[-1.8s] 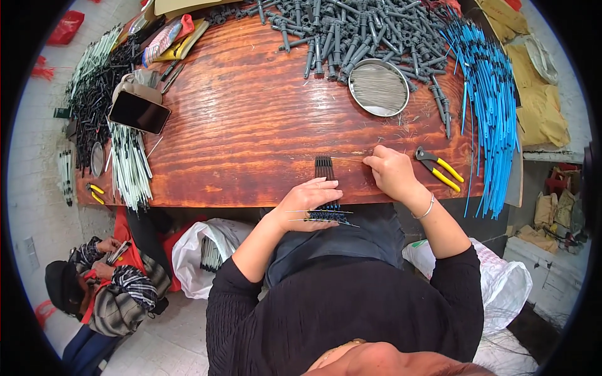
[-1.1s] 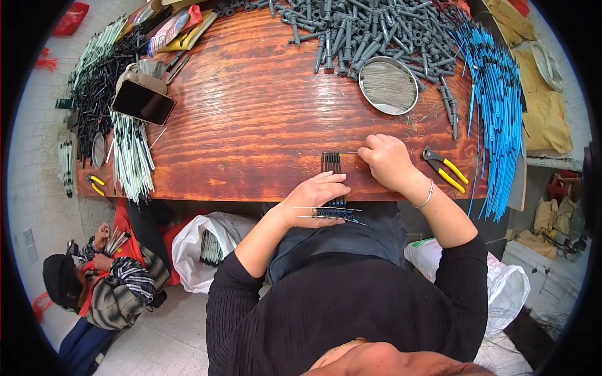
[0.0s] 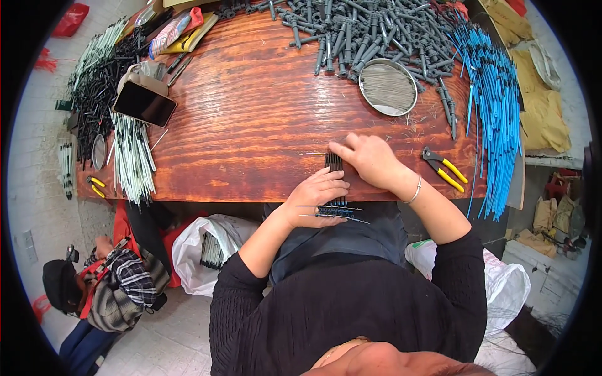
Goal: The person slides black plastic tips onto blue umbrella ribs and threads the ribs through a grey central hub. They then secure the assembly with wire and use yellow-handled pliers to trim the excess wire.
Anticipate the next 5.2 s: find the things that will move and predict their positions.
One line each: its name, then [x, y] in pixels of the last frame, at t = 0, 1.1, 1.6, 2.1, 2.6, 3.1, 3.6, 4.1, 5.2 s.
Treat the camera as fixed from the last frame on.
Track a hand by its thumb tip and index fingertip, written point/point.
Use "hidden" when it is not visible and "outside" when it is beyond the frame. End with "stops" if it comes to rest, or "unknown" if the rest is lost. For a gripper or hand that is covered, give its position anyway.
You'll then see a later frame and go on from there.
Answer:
bundle of blue umbrella ribs with black tips: [334, 193] [350, 216] [340, 219] [346, 203] [350, 203] [350, 204] [332, 194] [329, 205] [328, 209]
thin metal wire: [325, 153] [361, 205] [337, 201] [349, 190] [350, 199] [339, 201] [336, 174] [339, 182] [333, 190]
grey plastic notched hub: hidden hidden hidden hidden [314, 25] [332, 27] [293, 170] [296, 185] [298, 202]
left hand: [340, 219]/[348, 192] [355, 224]/[356, 213] [271, 221]/[340, 193] [288, 195]/[348, 173] [321, 35]/[322, 26] [332, 32]/[333, 17] [283, 167]/[291, 150] [284, 185]/[287, 165] [312, 215]/[300, 187]
right hand: [354, 164]/[336, 147] [337, 235]/[335, 227] [331, 227]/[325, 221] [336, 211]/[331, 205] [339, 214]/[335, 207] [339, 217]/[334, 210] [322, 204]/[318, 197] [318, 211]/[314, 201] [314, 222]/[308, 215]

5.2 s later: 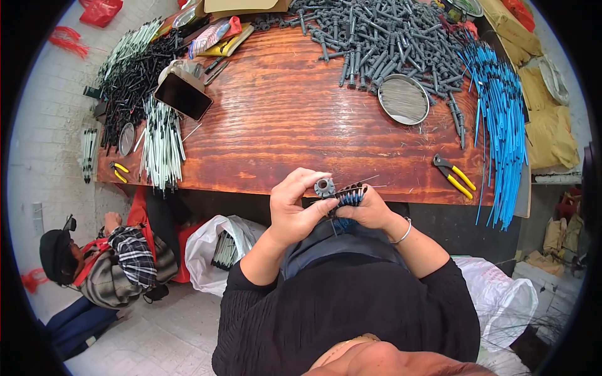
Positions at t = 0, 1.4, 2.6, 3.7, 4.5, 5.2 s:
bundle of blue umbrella ribs with black tips: [348, 201] [341, 211] [332, 190] [319, 199] [324, 208] [318, 210]
thin metal wire: [354, 184] [348, 191] [330, 171] [314, 183] [319, 192] [318, 194]
grey plastic notched hub: [325, 187] [325, 212] [311, 168] [298, 184] [305, 193] [303, 203]
left hand: [335, 200]/[327, 174] [325, 233]/[330, 202] [318, 179]/[311, 160] [309, 193]/[299, 170] [316, 207]/[310, 177] [330, 206]/[318, 189]
right hand: [335, 212]/[330, 206] [342, 218]/[341, 214] [337, 196]/[340, 185] [329, 204]/[327, 193] [330, 212]/[326, 202] [328, 217]/[324, 214]

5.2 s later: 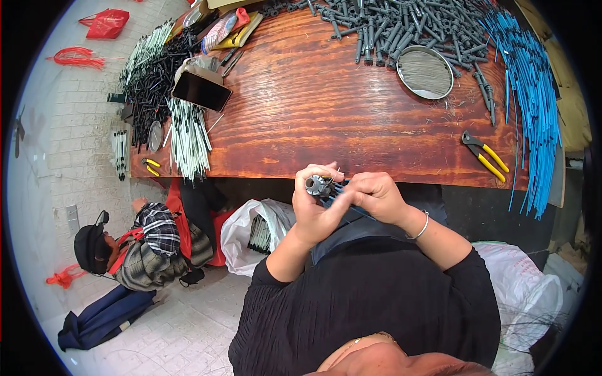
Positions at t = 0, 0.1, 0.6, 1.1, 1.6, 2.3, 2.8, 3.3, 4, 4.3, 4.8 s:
bundle of blue umbrella ribs with black tips: [335, 193] [336, 194] [340, 199] [344, 197] [345, 205] hidden hidden [362, 220] hidden hidden hidden
thin metal wire: [334, 177] hidden hidden hidden hidden [360, 191] [362, 195] hidden hidden hidden hidden
grey plastic notched hub: [316, 186] [316, 188] [315, 192] [301, 189] [321, 191] [339, 201] [347, 199] [353, 219] [338, 206] [339, 206] [344, 209]
yellow-handled pliers: [483, 154] [483, 154] [483, 154] [483, 154] [476, 151] [386, 193] [390, 193] [407, 235] [396, 211] [395, 210] [398, 206]
left hand: [346, 189]/[331, 172] [345, 188]/[329, 173] [344, 195]/[329, 184] [330, 187]/[319, 186] [346, 188]/[334, 185] [367, 207]/[360, 181] [374, 210]/[366, 183] [375, 250]/[373, 206] [366, 236]/[359, 192] [372, 230]/[364, 193] [378, 223]/[367, 195]
right hand: [346, 200]/[344, 197] [345, 201]/[343, 199] [346, 205]/[344, 204] [385, 177]/[387, 172] [485, 163]/[484, 146] [411, 202]/[390, 179] [416, 202]/[405, 180] [406, 260]/[403, 237] [416, 240]/[415, 204] [415, 235]/[417, 212] [410, 219]/[426, 188]

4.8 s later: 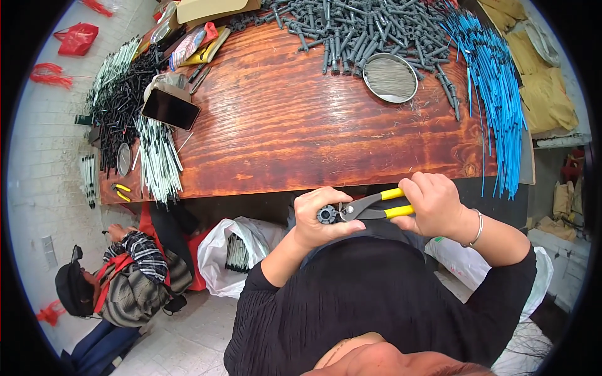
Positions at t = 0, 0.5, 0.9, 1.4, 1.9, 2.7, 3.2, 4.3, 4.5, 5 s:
grey plastic notched hub: [327, 215] [328, 220] [308, 212] [317, 214] [313, 222] [315, 216] [317, 215] [319, 215] [314, 209] [324, 216]
yellow-handled pliers: [380, 206] [382, 209] [373, 200] [371, 209] [375, 207] [374, 198] [368, 200] [376, 225] [371, 204] [378, 224]
left hand: [362, 225]/[348, 200] [365, 239]/[349, 201] [346, 240]/[323, 182] [360, 231]/[329, 186] [343, 254]/[333, 192] [351, 242]/[331, 184] [354, 239]/[333, 183] [349, 229]/[337, 205] [349, 225]/[337, 198] [351, 244]/[344, 207]
right hand: [392, 217]/[404, 187] [398, 217]/[415, 205] [393, 215]/[390, 197] [395, 220]/[390, 199] [392, 216]/[385, 204] [400, 202]/[394, 187] [388, 196]/[388, 180] [395, 244]/[391, 226] [391, 226]/[392, 207] [393, 223]/[387, 199]

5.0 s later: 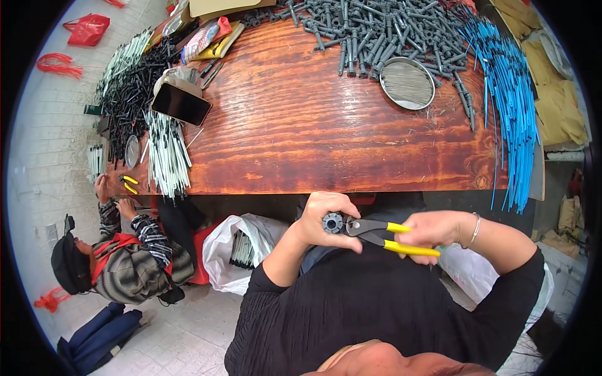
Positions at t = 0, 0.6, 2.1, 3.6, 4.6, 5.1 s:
bundle of blue umbrella ribs with black tips: hidden hidden [351, 219] [335, 219] stops
yellow-handled pliers: [388, 236] [389, 216] [452, 148] stops
left hand: [359, 253]/[354, 215] [368, 234]/[349, 209] [204, 209]/[212, 215] [334, 222]/[330, 203] [340, 231]/[329, 216] [339, 232]/[335, 215]
right hand: [402, 234]/[398, 209] [407, 230]/[404, 210] [432, 163]/[440, 141] [341, 222]/[337, 214] [345, 219]/[340, 210] [346, 219]/[344, 208]

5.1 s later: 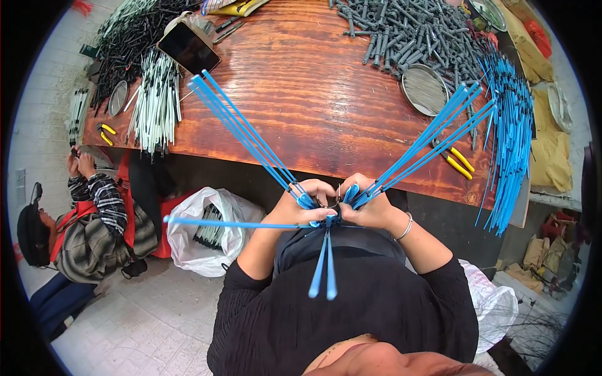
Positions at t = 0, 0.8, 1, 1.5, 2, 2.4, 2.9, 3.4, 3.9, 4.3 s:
bundle of blue umbrella ribs with black tips: [333, 207] [339, 209] [347, 204] [394, 176] [440, 147] [424, 157] [373, 201] [379, 214] stops
grey plastic runner hub: hidden hidden hidden hidden [374, 51] [370, 85] [370, 143] [366, 210] [368, 213] [362, 211]
left hand: [332, 218]/[331, 199] [339, 216]/[340, 194] [345, 211]/[345, 189] [381, 184]/[386, 166] [397, 78]/[384, 70] [375, 95]/[372, 77] [353, 207]/[361, 186] [359, 226]/[371, 201] stops
right hand: [341, 206]/[343, 193] [334, 225]/[336, 207] [342, 215]/[344, 204] [386, 191]/[383, 177] [418, 186]/[412, 167] [406, 195]/[402, 179] [367, 225]/[368, 208] [366, 227]/[367, 208] [368, 230]/[370, 212] [371, 234]/[370, 217]

